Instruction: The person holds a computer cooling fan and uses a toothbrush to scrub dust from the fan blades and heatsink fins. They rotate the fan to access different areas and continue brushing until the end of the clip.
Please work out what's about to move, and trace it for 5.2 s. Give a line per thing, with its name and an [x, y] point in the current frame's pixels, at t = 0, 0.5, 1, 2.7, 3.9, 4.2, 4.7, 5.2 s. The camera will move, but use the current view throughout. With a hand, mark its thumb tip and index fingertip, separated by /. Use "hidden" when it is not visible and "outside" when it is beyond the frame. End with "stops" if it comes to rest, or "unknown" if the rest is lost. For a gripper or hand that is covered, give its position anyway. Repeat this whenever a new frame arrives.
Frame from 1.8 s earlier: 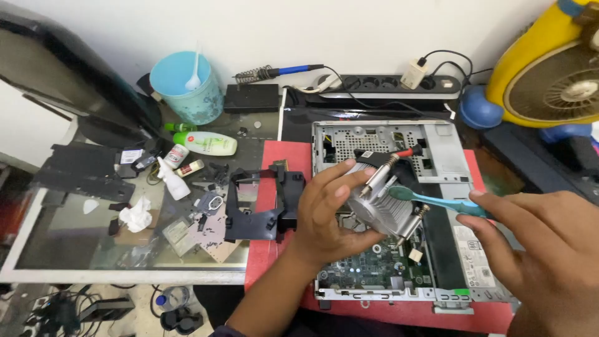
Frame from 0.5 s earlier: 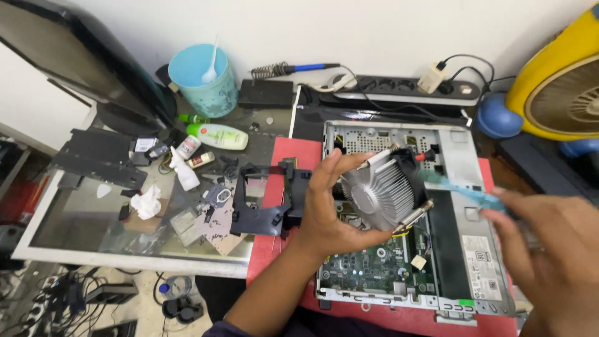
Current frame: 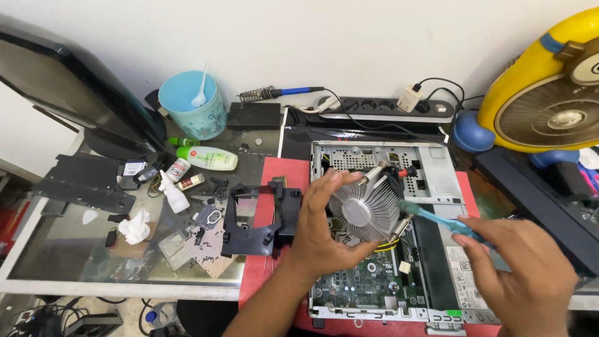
CPU cooling fan with round silver heatsink: [368, 206] [363, 203] [359, 200] [359, 185] [365, 211] [365, 211] [373, 223] [374, 222]
light blue toothbrush: [447, 223] [436, 221] [438, 218] [445, 217] [435, 228] [435, 227] [464, 181] [447, 172]
left hand: [381, 234]/[339, 180] [379, 230]/[337, 180] [378, 226]/[341, 180] [334, 188]/[340, 169] [383, 234]/[356, 208] [383, 238]/[352, 211] [387, 251]/[356, 223] [386, 247]/[368, 230]
right hand: [457, 236]/[464, 222] [442, 231]/[452, 217] [443, 226]/[455, 215] [454, 225]/[461, 217] [446, 237]/[450, 224] [447, 237]/[451, 223] [423, 226]/[439, 213] [404, 224]/[434, 209]

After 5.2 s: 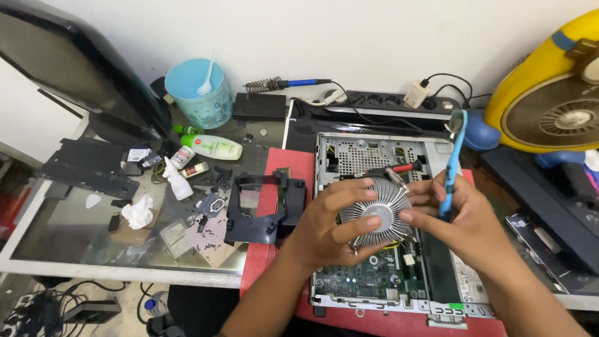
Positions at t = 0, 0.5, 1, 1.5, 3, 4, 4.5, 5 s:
CPU cooling fan with round silver heatsink: [378, 213] [381, 219] [371, 208] [369, 208] [372, 208] [367, 206] stops
light blue toothbrush: [453, 167] [465, 169] [462, 222] [445, 223] [427, 228] [421, 224] [421, 217] [423, 217]
left hand: [389, 239]/[374, 219] [391, 258]/[359, 187] [389, 240]/[346, 182] [389, 240]/[343, 180] [393, 239]/[346, 179] [392, 234]/[341, 178] [386, 230]/[339, 178] [386, 233]/[344, 178]
right hand: [407, 217]/[438, 202] [415, 219]/[449, 205] [465, 240]/[467, 233] [450, 241]/[447, 216] [435, 243]/[438, 218] [446, 252]/[432, 224] [447, 247]/[431, 219] [447, 246]/[432, 219]

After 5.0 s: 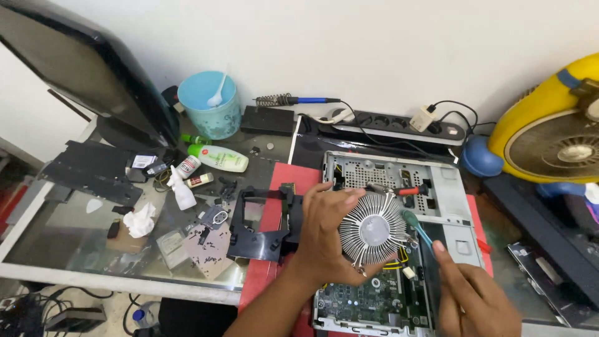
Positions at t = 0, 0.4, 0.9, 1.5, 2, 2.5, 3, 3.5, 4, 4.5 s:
CPU cooling fan with round silver heatsink: [373, 228] [374, 229] [374, 229] [378, 229] [380, 231] [382, 233] [384, 241] [393, 243] [392, 212] [373, 214]
light blue toothbrush: [429, 241] [425, 243] [430, 247] [436, 240] [448, 248] [453, 257] [458, 211] [477, 213] [470, 218] [443, 222]
left hand: [393, 256]/[356, 199] [396, 256]/[352, 201] [397, 257]/[353, 202] [400, 262]/[352, 199] [403, 267]/[355, 200] [402, 271]/[358, 200] [403, 281]/[365, 213] [401, 286]/[369, 210] [397, 255]/[351, 189] [388, 248]/[339, 183]
right hand: [452, 272]/[438, 243] [446, 272]/[434, 246] [453, 278]/[440, 247] [460, 277]/[446, 247] [459, 273]/[457, 240] [452, 267]/[446, 236] [418, 250]/[424, 235] [428, 253]/[462, 245] [423, 233]/[453, 235] [398, 255]/[422, 255]

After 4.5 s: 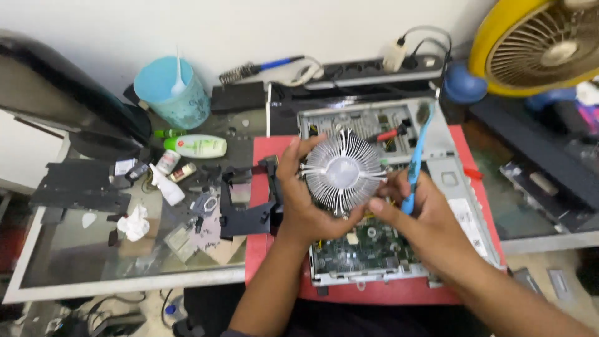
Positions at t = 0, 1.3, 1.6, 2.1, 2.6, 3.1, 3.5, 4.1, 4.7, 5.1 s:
CPU cooling fan with round silver heatsink: [343, 171] [342, 184] [345, 184] [343, 182] [347, 188] stops
light blue toothbrush: [416, 164] [412, 168] [416, 161] [425, 162] [420, 168] [417, 158] [429, 177] [427, 161] [442, 188] [438, 176]
left hand: [363, 201]/[296, 147] [362, 207]/[296, 162] [364, 209]/[299, 164] [361, 207]/[295, 164] [364, 214]/[295, 159] [363, 216]/[290, 152] [365, 217]/[294, 152] stops
right hand: [377, 206]/[402, 201] [425, 165]/[445, 181] [423, 161]/[450, 183] [431, 168]/[447, 178] [433, 176]/[446, 176] [432, 164]/[456, 163] [441, 179]/[466, 179] [444, 166]/[462, 164] [456, 198]/[469, 186] [447, 183]/[464, 172]

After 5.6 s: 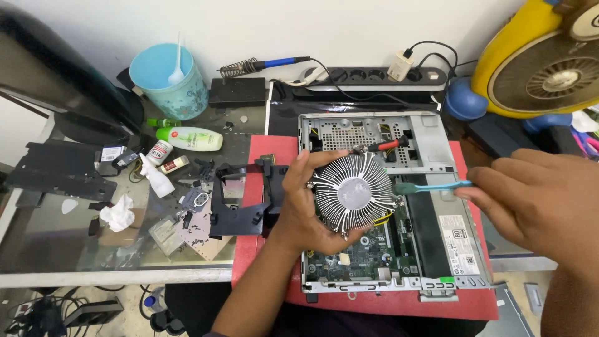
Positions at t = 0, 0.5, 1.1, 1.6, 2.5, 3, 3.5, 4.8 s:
CPU cooling fan with round silver heatsink: [353, 192] [355, 193] [356, 196] [355, 197] [371, 194] [370, 197] stops
light blue toothbrush: [448, 186] [435, 186] [448, 163] [438, 166] [435, 191] [443, 199] [433, 199] [455, 190]
left hand: [368, 221]/[306, 153] [367, 222]/[307, 157] [367, 225]/[311, 162] [366, 225]/[310, 166] [377, 227]/[310, 151] [378, 230]/[326, 159] [377, 235]/[330, 159] [375, 235]/[329, 162]
right hand: [459, 198]/[475, 185] [449, 196]/[472, 183] [461, 171]/[467, 158] [446, 174]/[461, 172] [443, 203]/[445, 193] [453, 210]/[446, 197] [442, 210]/[439, 197] [459, 201]/[455, 192]

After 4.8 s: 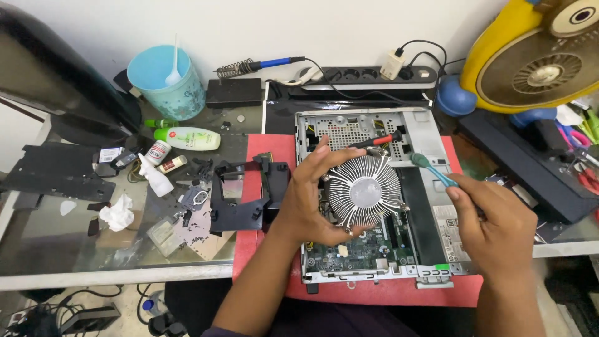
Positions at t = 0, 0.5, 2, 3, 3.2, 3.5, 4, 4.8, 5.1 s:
CPU cooling fan with round silver heatsink: [364, 191] [364, 191] [376, 195] [361, 194] stops
light blue toothbrush: [447, 181] [448, 179] [412, 175] [435, 218] [446, 218] [446, 216] [435, 217] [439, 220] [438, 222]
left hand: [373, 224]/[327, 153] [372, 224]/[324, 158] [378, 235]/[339, 142] [371, 227]/[308, 148] [368, 224]/[306, 147] [369, 224]/[307, 145] [372, 224]/[310, 144] [370, 223]/[305, 148] [369, 223]/[305, 149]
right hand: [452, 191]/[448, 183] [460, 193]/[458, 187] [379, 238]/[403, 173] [439, 227]/[452, 223] [450, 225]/[462, 224] [451, 229]/[466, 223] [441, 222]/[452, 216] [443, 227]/[447, 227] [445, 228]/[452, 238]

